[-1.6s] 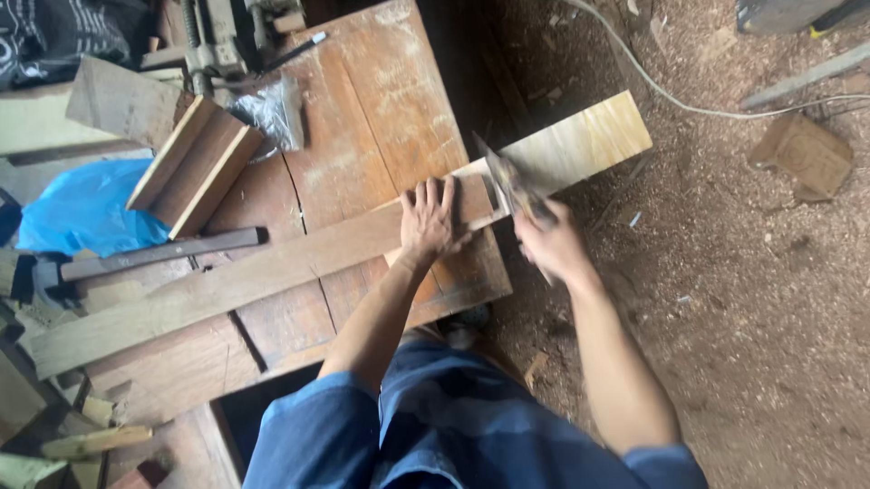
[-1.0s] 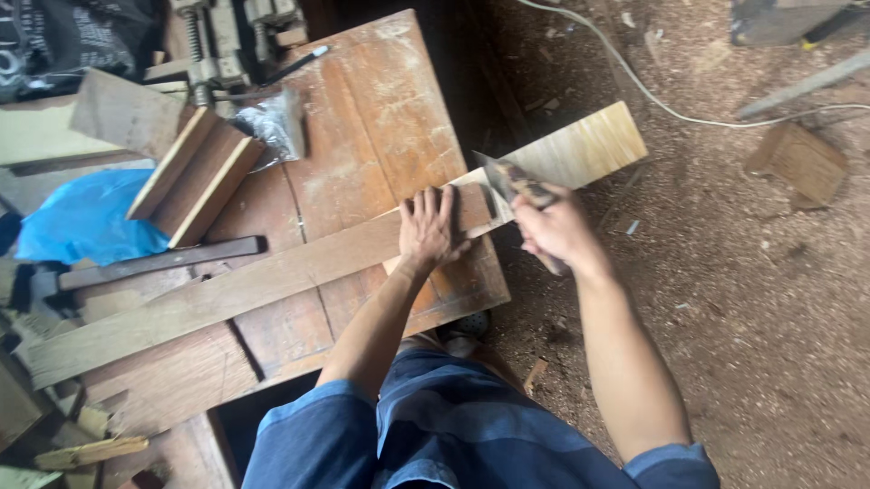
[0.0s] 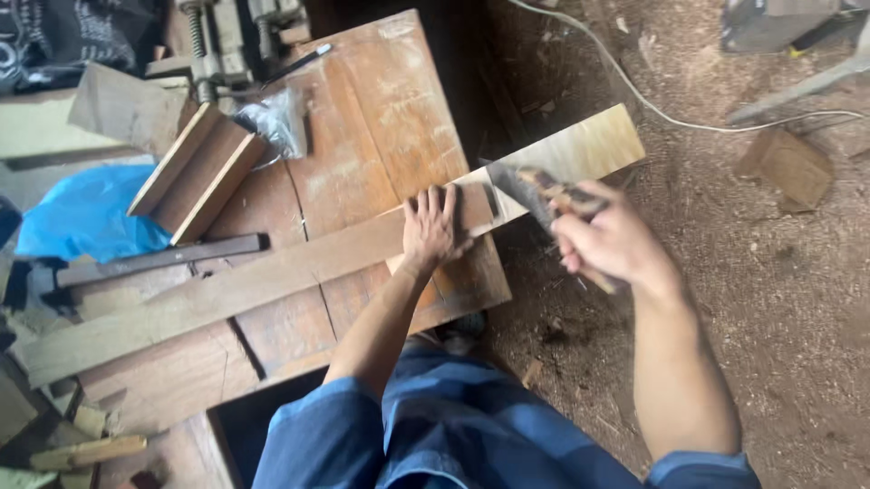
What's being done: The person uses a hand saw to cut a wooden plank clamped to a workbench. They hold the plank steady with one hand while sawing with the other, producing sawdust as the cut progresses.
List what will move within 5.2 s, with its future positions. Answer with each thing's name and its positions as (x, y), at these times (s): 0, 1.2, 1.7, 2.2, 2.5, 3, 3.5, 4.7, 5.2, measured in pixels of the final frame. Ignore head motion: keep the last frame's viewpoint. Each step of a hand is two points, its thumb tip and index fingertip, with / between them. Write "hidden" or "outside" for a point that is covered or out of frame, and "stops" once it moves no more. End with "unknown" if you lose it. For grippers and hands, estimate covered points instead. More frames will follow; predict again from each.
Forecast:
hand saw with wooden handle: (536, 197) (540, 216) (505, 195) (519, 257) (515, 251) (525, 284) (496, 209) stops
right hand: (564, 229)/(561, 227) (563, 256)/(557, 250) (513, 244)/(512, 237) (535, 347)/(535, 341) (532, 317)/(529, 316) (541, 356)/(540, 352) (511, 286)/(506, 284) (523, 297)/(521, 297) (523, 289)/(521, 291)

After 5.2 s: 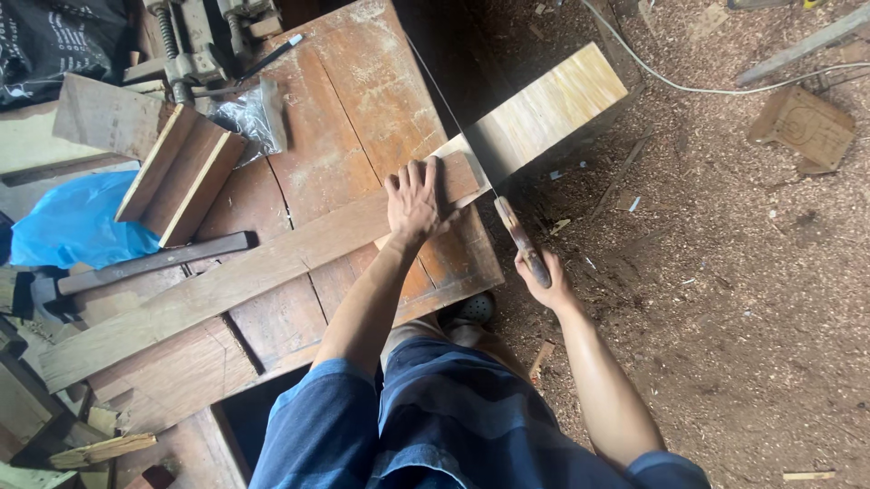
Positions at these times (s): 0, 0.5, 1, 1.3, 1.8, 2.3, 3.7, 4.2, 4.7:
hand saw with wooden handle: (489, 186) (516, 230) (545, 247) (499, 174) (525, 200) (558, 232) (497, 163) (544, 200) (524, 180)
right hand: (519, 264)/(518, 266) (545, 308)/(542, 309) (582, 325)/(582, 317) (516, 219)/(522, 218) (551, 248)/(550, 243) (609, 302)/(602, 276) (513, 188)/(507, 190) (583, 246)/(574, 241) (561, 216)/(554, 212)

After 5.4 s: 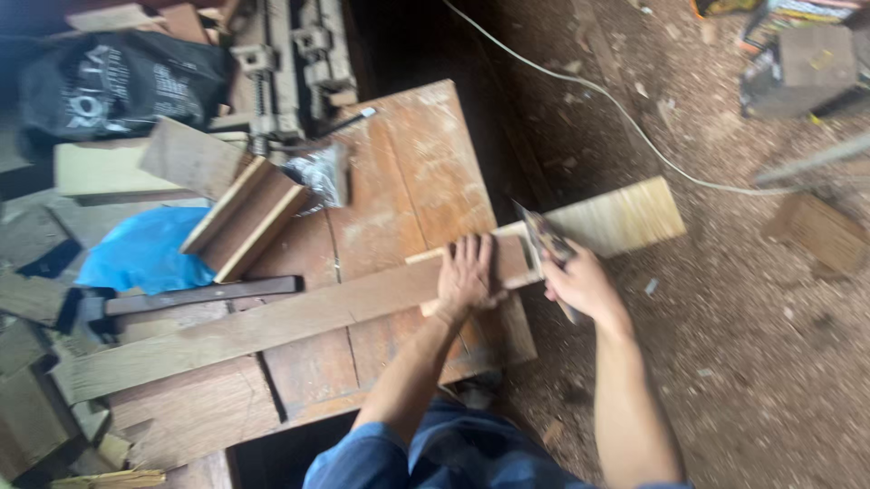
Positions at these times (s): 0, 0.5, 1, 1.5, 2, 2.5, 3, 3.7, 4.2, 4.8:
hand saw with wooden handle: (544, 240) (543, 256) (531, 257) (509, 237) (511, 239) (521, 270) (521, 257) (523, 246) (515, 222) (517, 224)
left hand: (506, 295)/(482, 232) (495, 292)/(475, 233) (497, 279)/(472, 218) (490, 260)/(460, 204) (487, 257)/(456, 202) (491, 261)/(453, 202) (499, 263)/(466, 204) stops
right hand: (541, 256)/(540, 259) (556, 298)/(548, 296) (547, 305)/(543, 297) (534, 315)/(533, 308) (539, 310)/(537, 307) (548, 343)/(545, 341) (539, 326)/(536, 321) (543, 307)/(540, 305) (523, 269)/(523, 275) (524, 262)/(524, 268)

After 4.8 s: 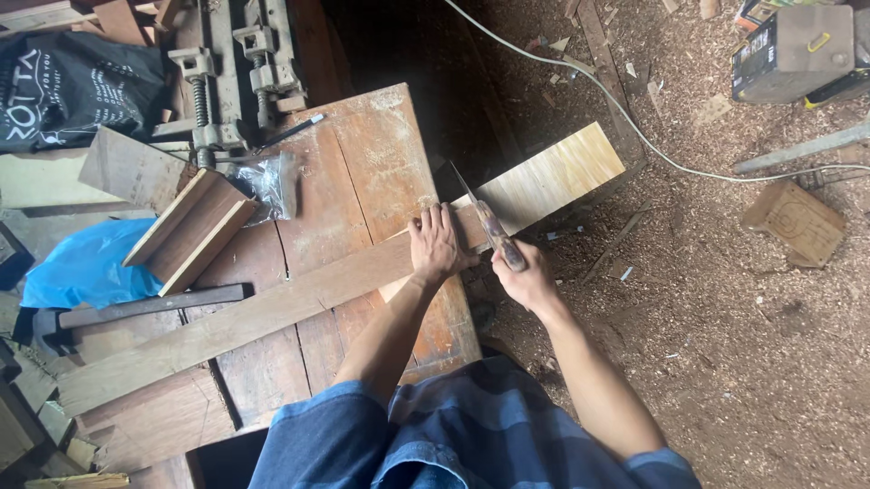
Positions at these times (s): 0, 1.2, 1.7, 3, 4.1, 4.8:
hand saw with wooden handle: (487, 219) (498, 227) (533, 269) (521, 254) (494, 225) (515, 251)
left hand: (476, 261)/(439, 201) (478, 262)/(443, 202) (478, 259)/(443, 201) (483, 264)/(448, 204) (484, 264)/(449, 206) (489, 274)/(459, 211)
right hand: (496, 256)/(497, 262) (515, 266)/(514, 269) (570, 337)/(564, 331) (546, 312)/(543, 305) (504, 259)/(504, 267) (522, 306)/(518, 294)

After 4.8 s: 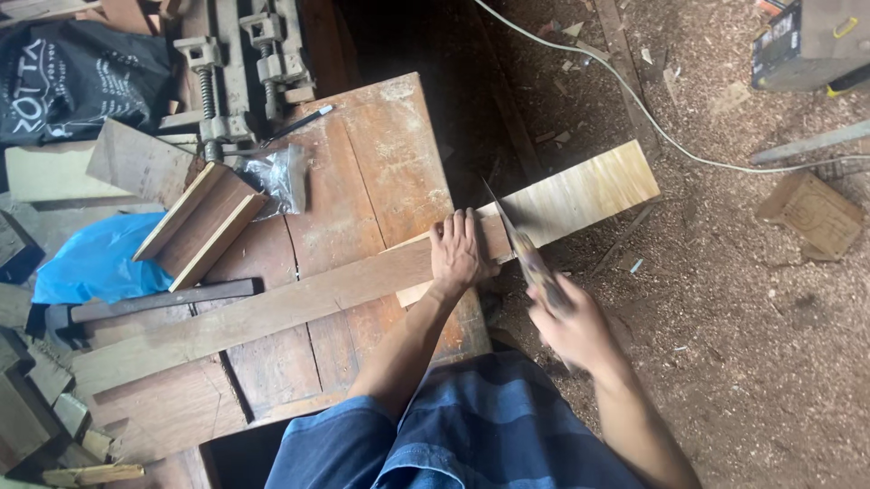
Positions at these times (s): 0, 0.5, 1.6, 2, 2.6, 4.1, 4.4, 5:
hand saw with wooden handle: (525, 251) (514, 234) (507, 225) (520, 266) (524, 259) (514, 233) (532, 295) (530, 297)
left hand: (496, 271)/(465, 208) (493, 256)/(439, 199) (482, 266)/(447, 199) (484, 265)/(453, 197) (470, 235)/(470, 199) (476, 266)/(455, 199) stops
right hand: (533, 308)/(528, 295) (526, 281)/(527, 277) (524, 295)/(523, 289) (539, 342)/(535, 342) (527, 336)/(528, 333) (528, 314)/(526, 318) (546, 375)/(543, 381) (542, 372)/(539, 374)

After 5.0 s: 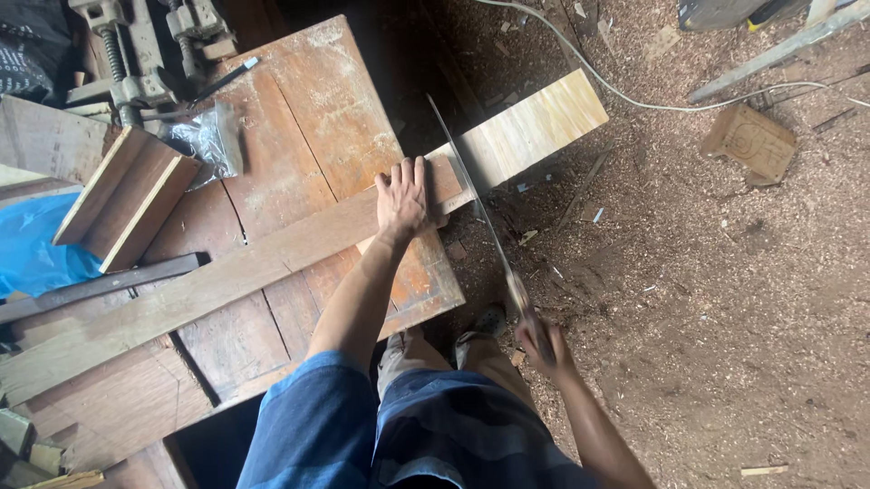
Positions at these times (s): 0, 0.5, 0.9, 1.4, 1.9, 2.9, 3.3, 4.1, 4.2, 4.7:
hand saw with wooden handle: (500, 251) (476, 194) (485, 207) (520, 269) (513, 258) (511, 289) (498, 287) (492, 268) (474, 219) (499, 286)
left hand: (442, 223)/(415, 155) (444, 224)/(417, 153) (446, 226)/(417, 154) (446, 215)/(418, 152) (436, 211)/(413, 152) (437, 212)/(427, 156) (426, 197)/(424, 163) (448, 231)/(424, 165) stops
right hand: (517, 323)/(515, 326) (502, 279)/(501, 285) (509, 287)/(507, 292) (541, 342)/(540, 347) (542, 341)/(540, 342) (537, 372)/(537, 370) (514, 372)/(514, 371) (514, 342)/(514, 346) (497, 294)/(497, 305) (516, 363)/(518, 368)

